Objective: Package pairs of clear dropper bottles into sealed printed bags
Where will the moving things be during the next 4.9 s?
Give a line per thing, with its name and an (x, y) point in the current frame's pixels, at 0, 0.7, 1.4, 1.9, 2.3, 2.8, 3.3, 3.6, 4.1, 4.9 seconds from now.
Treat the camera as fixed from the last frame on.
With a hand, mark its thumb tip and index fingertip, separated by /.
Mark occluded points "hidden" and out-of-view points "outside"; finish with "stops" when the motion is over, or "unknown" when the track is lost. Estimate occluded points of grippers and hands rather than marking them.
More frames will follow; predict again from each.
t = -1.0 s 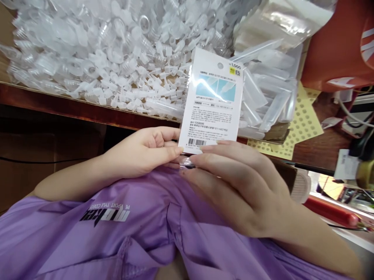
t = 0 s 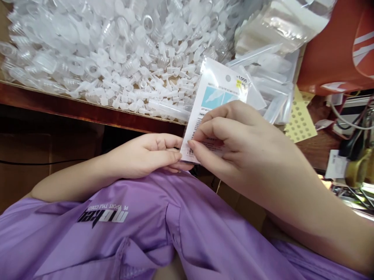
printed clear bag with white card: (215, 105) (215, 106) (217, 115) (218, 110) (212, 109) (195, 111) (184, 116) (186, 118) (190, 121) (198, 136)
left hand: (195, 157)/(203, 156) (196, 157)/(190, 161) (192, 146)/(191, 156) (196, 148)/(195, 154) (197, 160)/(199, 149) (185, 162)/(187, 159) (181, 162)/(186, 162) (187, 162)/(193, 155) (191, 152)/(190, 156) (174, 165)/(195, 157)

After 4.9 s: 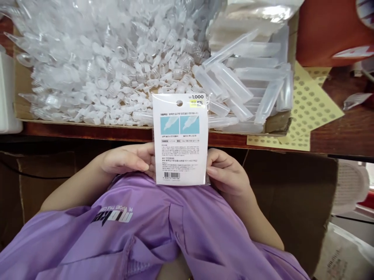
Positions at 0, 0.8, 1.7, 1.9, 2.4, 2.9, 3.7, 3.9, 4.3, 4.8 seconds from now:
printed clear bag with white card: (181, 139) (187, 131) hidden hidden hidden hidden hidden hidden hidden hidden
clear dropper bottle: hidden hidden hidden hidden hidden (166, 88) (184, 82) (202, 70) (195, 77) (153, 144)
clear dropper bottle: hidden hidden hidden hidden hidden hidden hidden hidden (119, 29) (143, 142)
left hand: (152, 170)/(180, 160) (162, 166)/(186, 146) (136, 153)/(158, 141) (137, 148)/(162, 136) (113, 89)/(126, 80) outside unknown
right hand: (205, 168)/(204, 170) (224, 158)/(218, 162) unknown

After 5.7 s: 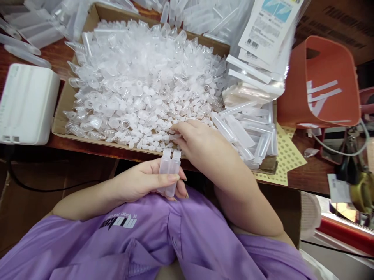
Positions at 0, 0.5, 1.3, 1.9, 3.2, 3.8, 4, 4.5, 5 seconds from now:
clear dropper bottle: (173, 175) (184, 171) (194, 180) (183, 179) (193, 200) (184, 178) (179, 178) (179, 180) (192, 185)
clear dropper bottle: (164, 172) (174, 168) (186, 175) (176, 169) (188, 191) (178, 170) (172, 170) (172, 171) (184, 174)
white dropper nozzle: hidden (196, 148) (209, 174) (195, 159) (210, 189) (197, 155) (192, 154) (193, 157) (206, 166)
white dropper nozzle: hidden hidden hidden (179, 138) (202, 181) (189, 150) (183, 150) (184, 151) (197, 157)
clear pointed cap: hidden hidden hidden hidden hidden hidden (171, 108) (201, 110) (215, 158)
left hand: (184, 177)/(183, 179) (192, 179)/(192, 177) (204, 185)/(194, 188) (194, 170)/(198, 183) (209, 198)/(201, 210) (195, 167)/(200, 180) (191, 165)/(196, 178) (192, 168)/(197, 180) (207, 178)/(209, 185)
right hand: (178, 136)/(173, 136) (201, 149)/(196, 144) (213, 173)/(212, 178) (188, 138)/(181, 141) (206, 174)/(204, 180) (185, 111)/(178, 110) (177, 114)/(169, 108) (200, 117)/(192, 106) (215, 164)/(214, 151)

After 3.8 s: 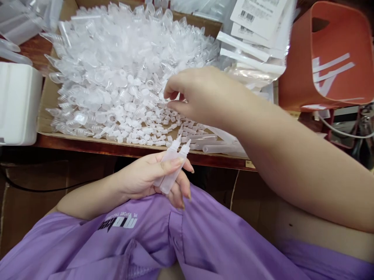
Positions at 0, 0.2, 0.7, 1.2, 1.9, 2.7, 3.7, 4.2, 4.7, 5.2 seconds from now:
clear dropper bottle: (173, 171) (168, 171) (168, 173) (181, 178) (192, 188) (192, 188) (176, 177) (171, 177) (187, 188) (196, 192)
clear dropper bottle: (167, 163) (161, 164) (161, 164) (174, 167) (188, 174) (190, 170) (169, 163) (166, 166) (180, 176) (189, 180)
white dropper nozzle: (186, 146) (181, 145) (182, 148) (195, 157) hidden hidden hidden hidden hidden hidden
white dropper nozzle: (177, 142) (171, 142) (172, 143) (186, 148) (203, 161) (202, 157) (179, 145) (176, 149) (195, 162) hidden
clear pointed cap: hidden (160, 99) (192, 99) (203, 147) (217, 171) (217, 167) (192, 155) (188, 158) (207, 173) (216, 182)
clear pointed cap: hidden hidden hidden hidden hidden hidden (169, 101) (178, 106) (202, 155) (207, 168)
left hand: (183, 158)/(191, 172) (179, 157)/(187, 170) (179, 160)/(187, 172) (196, 169)/(200, 177) (211, 184)/(214, 193) (214, 172)/(218, 192) (191, 166)/(198, 176) (189, 167)/(194, 178) (209, 187)/(207, 193) (220, 196)/(205, 214)
right hand: (174, 101)/(169, 101) (166, 104)/(159, 100) (191, 107)/(183, 96) (204, 154)/(203, 140) (217, 174)/(216, 175) (215, 171)/(214, 167) (169, 102)/(174, 106) (179, 117)/(175, 112) (207, 162)/(203, 153) (207, 174)/(206, 168)

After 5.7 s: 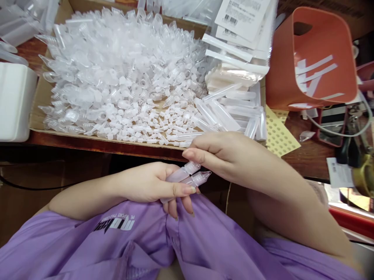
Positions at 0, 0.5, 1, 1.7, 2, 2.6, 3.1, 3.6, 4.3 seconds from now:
printed clear bag with white card: (243, 15) (243, 15) (243, 15) (243, 15) (243, 15) (243, 15) outside outside (230, 61)
clear dropper bottle: (181, 187) (180, 188) (180, 190) (183, 162) (194, 148) (282, 150) (249, 154) (245, 155) (218, 175)
clear dropper bottle: (176, 176) (174, 177) (175, 176) (169, 154) (173, 143) (257, 143) (232, 155) (229, 155) (203, 176)
clear pointed cap: (202, 177) (200, 177) (198, 179) (192, 131) (188, 118) (310, 124) (264, 132) (259, 133) (219, 153)
clear pointed cap: (193, 166) (190, 166) (190, 164) (176, 126) (176, 115) (277, 114) (240, 128) (237, 129) (199, 153)
left hand: (201, 189)/(190, 208) (200, 186)/(194, 201) (198, 186)/(196, 198) (197, 140)/(204, 156) (195, 126)/(205, 139) (347, 158)/(253, 176) (239, 16)/(210, 12) outside (190, 96)/(216, 94)
right hand: (184, 160)/(191, 166) (182, 162)/(186, 169) (186, 166)/(182, 167) (289, 122)/(262, 138) (241, 152)/(226, 167) (247, 180)/(215, 187) (240, 175)/(214, 175) (235, 175)/(208, 173) (212, 195)/(198, 196)

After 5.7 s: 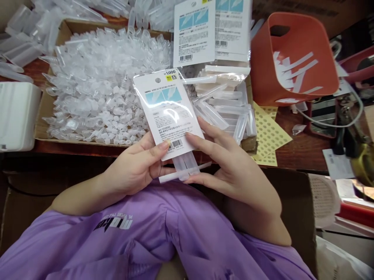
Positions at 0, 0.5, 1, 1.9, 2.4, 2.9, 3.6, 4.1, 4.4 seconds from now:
printed clear bag with white card: (168, 114) (177, 125) (162, 133) (170, 136) (175, 140) (179, 137) (188, 139) (188, 136) (193, 133)
left hand: (172, 140)/(178, 119) (182, 155)/(190, 139) (175, 143)/(182, 130) (183, 150)/(194, 137) (186, 150)/(194, 142) (190, 150)/(201, 142) (183, 177)/(188, 161) (181, 173)/(184, 162) (188, 164)/(193, 158)
right hand: (186, 181)/(182, 134) (196, 149)/(198, 131) (188, 156)/(187, 139) (185, 156)/(191, 140) (194, 165)/(194, 145) (194, 179)/(205, 159) (197, 175)/(204, 160) (199, 175)/(199, 157) (206, 189)/(199, 180)

